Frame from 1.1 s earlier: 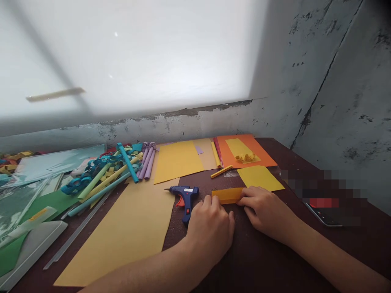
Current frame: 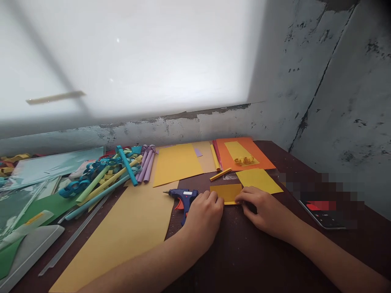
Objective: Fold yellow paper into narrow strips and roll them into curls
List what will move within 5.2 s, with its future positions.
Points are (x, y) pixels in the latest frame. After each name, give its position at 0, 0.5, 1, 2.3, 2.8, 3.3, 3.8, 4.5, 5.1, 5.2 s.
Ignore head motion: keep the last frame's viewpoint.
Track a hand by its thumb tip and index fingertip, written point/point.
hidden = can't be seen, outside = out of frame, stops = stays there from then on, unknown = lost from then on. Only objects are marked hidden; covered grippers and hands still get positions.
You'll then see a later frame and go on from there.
small folded yellow paper: (227, 194) (228, 194) (230, 195) (234, 201) (232, 200) (232, 199) (231, 196) (231, 191) (232, 192) (233, 195)
left hand: (215, 206)/(217, 212) (217, 203)/(219, 208) (217, 198)/(218, 205) (227, 205)/(227, 210) (224, 205)/(224, 210) (223, 205)/(223, 211) (219, 201)/(221, 205) (213, 199)/(219, 198) (219, 198)/(224, 197) (226, 202)/(228, 202)
right hand: (245, 203)/(235, 205) (245, 199)/(237, 203) (242, 198)/(237, 200) (239, 201)/(236, 203) (240, 199)/(236, 203) (240, 198)/(237, 201) (242, 196)/(239, 199) (245, 192)/(240, 195) (243, 194)/(240, 199) (241, 196)/(240, 201)

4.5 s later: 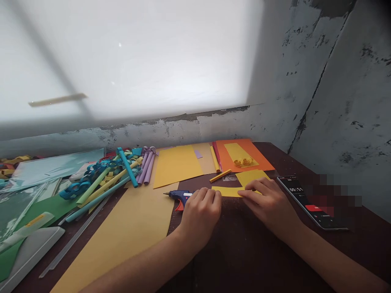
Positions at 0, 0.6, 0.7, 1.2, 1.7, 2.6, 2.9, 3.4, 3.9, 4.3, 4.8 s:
small folded yellow paper: (230, 192) (231, 194) (232, 196) (231, 199) (231, 197) (234, 206) (233, 206) (234, 211) (235, 214) (234, 214) (233, 210)
left hand: (213, 200)/(218, 199) (218, 199)/(223, 198) (225, 204)/(227, 203) (230, 209)/(232, 207) (230, 210)/(235, 204) (224, 205)/(229, 205) (222, 202)/(225, 201) (220, 202)/(227, 204) (219, 211)/(225, 213) (233, 228)/(224, 222) (229, 217)/(228, 214)
right hand: (244, 194)/(239, 197) (242, 195)/(240, 200) (240, 198)/(239, 203) (237, 204)/(236, 208) (240, 202)/(241, 211) (244, 200)/(236, 199) (244, 198)/(235, 199) (246, 197)/(242, 202) (245, 201)/(239, 206) (244, 206)/(239, 213) (239, 213)/(236, 211)

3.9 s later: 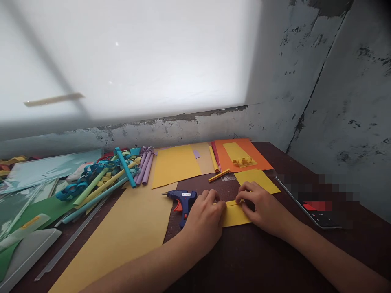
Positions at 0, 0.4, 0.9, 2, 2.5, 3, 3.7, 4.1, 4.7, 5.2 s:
small folded yellow paper: (233, 214) (233, 213) (231, 209) stops
left hand: (218, 211)/(224, 213) (232, 228)/(223, 222) (228, 217)/(226, 214) (221, 218)/(223, 221) (242, 233)/(232, 219) (245, 238)/(234, 219) (245, 239)/(234, 219) (251, 245)/(233, 217) (261, 249)/(235, 214) (262, 249)/(235, 213)
right hand: (243, 201)/(237, 206) (243, 205)/(237, 213) (238, 213)/(235, 210) (240, 208)/(238, 214) (240, 208)/(236, 214) (240, 208)/(237, 214) (239, 207)/(236, 213) (239, 206)/(234, 211) stops

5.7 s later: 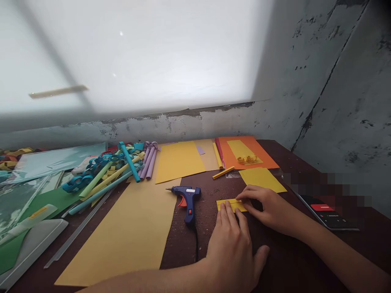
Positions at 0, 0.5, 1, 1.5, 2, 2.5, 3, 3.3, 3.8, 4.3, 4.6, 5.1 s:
left hand: (268, 248)/(241, 210) (268, 248)/(242, 209) (267, 247)/(240, 208) (269, 247)/(243, 209) (268, 249)/(243, 210) (262, 250)/(242, 209) (262, 249)/(242, 209) (262, 249)/(242, 208) (251, 246)/(235, 209) (239, 245)/(226, 217) (233, 236)/(220, 236) (228, 218)/(218, 223)
right hand: (243, 202)/(236, 204) (244, 202)/(237, 201) (243, 202)/(237, 203) (244, 203)/(239, 205) (243, 205)/(240, 208) (244, 207)/(240, 207) (255, 208)/(241, 207) (245, 206)/(242, 211) (245, 207)/(242, 211) (246, 207)/(242, 212) (251, 207)/(242, 208) (255, 208)/(246, 212)

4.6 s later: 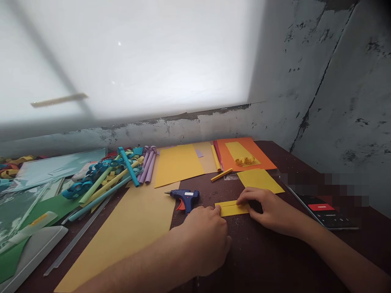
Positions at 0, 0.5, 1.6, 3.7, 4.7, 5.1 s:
left hand: (231, 239)/(219, 239) (226, 221)/(217, 226) (223, 206)/(219, 214) (257, 258)/(252, 251) (222, 204)/(220, 210) (222, 206)/(220, 208)
right hand: (249, 209)/(240, 211) (253, 210)/(244, 214) (243, 206)/(241, 211) (242, 207)/(243, 212) (241, 203)/(242, 210) (240, 202)/(242, 206)

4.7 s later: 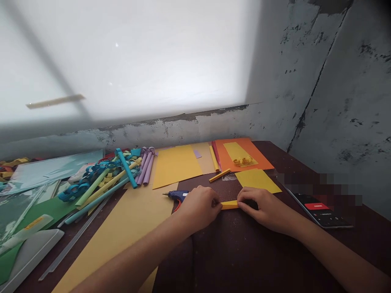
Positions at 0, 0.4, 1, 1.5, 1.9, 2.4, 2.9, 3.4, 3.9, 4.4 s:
left hand: (219, 205)/(218, 210) (220, 207)/(219, 209) (222, 219)/(226, 218) (251, 238)/(232, 211) (253, 240)/(232, 210) (253, 238)/(234, 211) (254, 239)/(235, 211) (254, 238)/(238, 215) (255, 239)/(238, 215) (253, 235)/(240, 217)
right hand: (239, 203)/(239, 210) (238, 202)/(240, 206) (238, 202)/(238, 207) (237, 202)/(239, 207) (237, 201)/(239, 206) (237, 201)/(239, 206) (238, 201)/(238, 206) (242, 200)/(237, 203) (244, 202)/(237, 203) (252, 205)/(238, 203)

